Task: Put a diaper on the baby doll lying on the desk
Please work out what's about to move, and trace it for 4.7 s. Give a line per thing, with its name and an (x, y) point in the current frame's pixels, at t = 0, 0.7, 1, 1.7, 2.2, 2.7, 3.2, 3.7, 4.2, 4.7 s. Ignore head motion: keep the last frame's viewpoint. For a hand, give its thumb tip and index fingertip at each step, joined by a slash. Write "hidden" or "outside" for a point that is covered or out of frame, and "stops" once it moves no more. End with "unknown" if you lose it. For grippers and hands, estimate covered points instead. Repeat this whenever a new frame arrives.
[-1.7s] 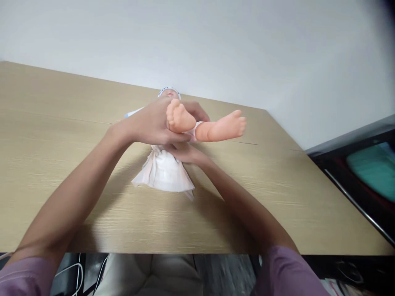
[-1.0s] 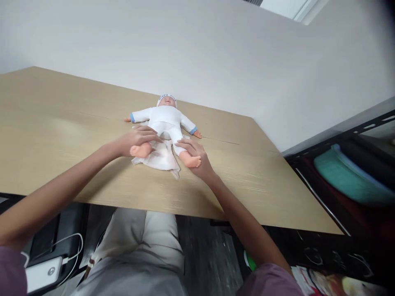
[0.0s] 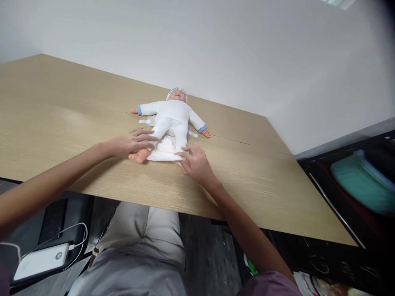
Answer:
white diaper with orange print: (165, 148) (174, 135) (173, 122) (171, 133) (170, 138) (170, 138) (170, 139) (169, 133) (168, 135) (167, 139)
left hand: (137, 152)/(155, 150) (162, 127)/(160, 130) (169, 103)/(165, 108) (167, 112)/(155, 121) (193, 128)/(190, 125) (190, 139)/(190, 127) (187, 138)/(191, 117) (159, 120)/(159, 113) (148, 132)/(141, 132) (148, 115)/(143, 124)
right hand: (180, 160)/(176, 156) (190, 129)/(190, 139) (189, 110)/(189, 119) (187, 123)/(187, 126) (192, 143)/(198, 144) (199, 134)/(202, 141) (185, 126)/(185, 125) (187, 138)/(182, 123) (171, 124)/(168, 120) (151, 131)/(156, 124)

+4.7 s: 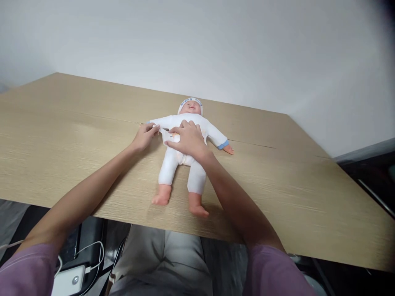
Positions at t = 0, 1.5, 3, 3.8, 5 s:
left hand: (161, 125)/(156, 134) (185, 161)/(179, 165) (181, 157)/(172, 152) (184, 157)/(179, 153) (160, 141)/(154, 133)
right hand: (165, 141)/(169, 133) (190, 158)/(188, 156) (190, 165)/(191, 160) (192, 161)/(194, 164) (213, 147)/(213, 149)

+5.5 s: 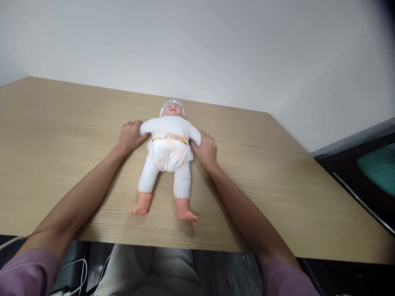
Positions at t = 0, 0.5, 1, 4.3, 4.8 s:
baby doll in white outfit: (170, 139) outside outside outside outside
white diaper with orange print: (169, 153) outside outside (164, 229) (162, 236)
left hand: (149, 135)/(144, 127) (124, 278)/(124, 245) outside outside outside
right hand: (194, 142)/(197, 134) (229, 212)/(224, 194) (176, 285)/(169, 262) (187, 253)/(194, 237) (160, 269)/(160, 247)

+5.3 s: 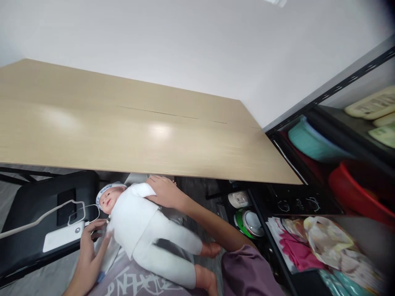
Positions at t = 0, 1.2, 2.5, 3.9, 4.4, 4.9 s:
baby doll in white outfit: (141, 228) (167, 169) (163, 110) (161, 105) stops
white diaper with orange print: (159, 178) (159, 178) (159, 178) (159, 178) (167, 196) (168, 199)
left hand: (111, 233)/(104, 223) (140, 158)/(135, 151) (146, 99)/(138, 107) (153, 208)/(154, 209) (166, 188)/(157, 194) (159, 226)/(159, 211)
right hand: (145, 196)/(147, 189) (189, 157)/(192, 155) (177, 108)/(183, 110) unknown

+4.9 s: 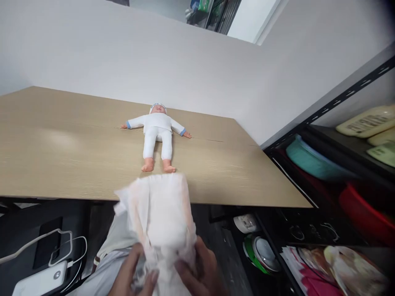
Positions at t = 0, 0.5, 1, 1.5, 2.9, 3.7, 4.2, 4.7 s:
baby doll in white outfit: (158, 127) (158, 127) (158, 127) (158, 127) (153, 119) (157, 124) (159, 128) (156, 137)
white diaper with orange print: (164, 238) (156, 220) (155, 211) (152, 207) hidden (156, 153) stops
left hand: (154, 273)/(155, 250) (145, 226)/(139, 214) (137, 237)/(135, 215) (145, 159)/(165, 152) (171, 132)/(178, 124) (166, 147)/(174, 142) (134, 152)/(148, 151) (138, 150)/(149, 153)
right hand: (175, 263)/(179, 247) (168, 214)/(169, 211) (144, 195)/(148, 174) (145, 194)/(149, 175) unknown

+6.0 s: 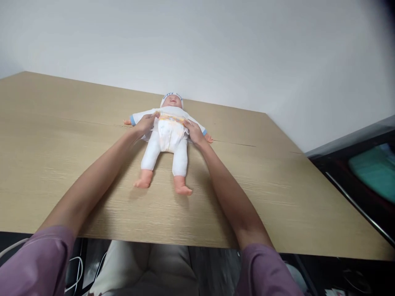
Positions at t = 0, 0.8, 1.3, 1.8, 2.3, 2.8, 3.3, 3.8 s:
white diaper with orange print: (170, 132) (169, 155) (167, 160) (167, 161) (167, 160) (162, 156) (162, 158) (164, 158)
left hand: (162, 111)/(160, 121) (167, 125)/(165, 118) (192, 155)/(187, 145) (187, 157)/(189, 138) (180, 138)/(177, 113) (143, 152)/(132, 154) (159, 135)/(147, 142) (157, 136)/(153, 134)
right hand: (181, 115)/(177, 121) (200, 150)/(202, 152) (194, 157)/(201, 163) (182, 139)/(185, 145) (186, 158)/(179, 141) (170, 147)/(165, 136) (151, 145)/(151, 127) (160, 137)/(155, 127)

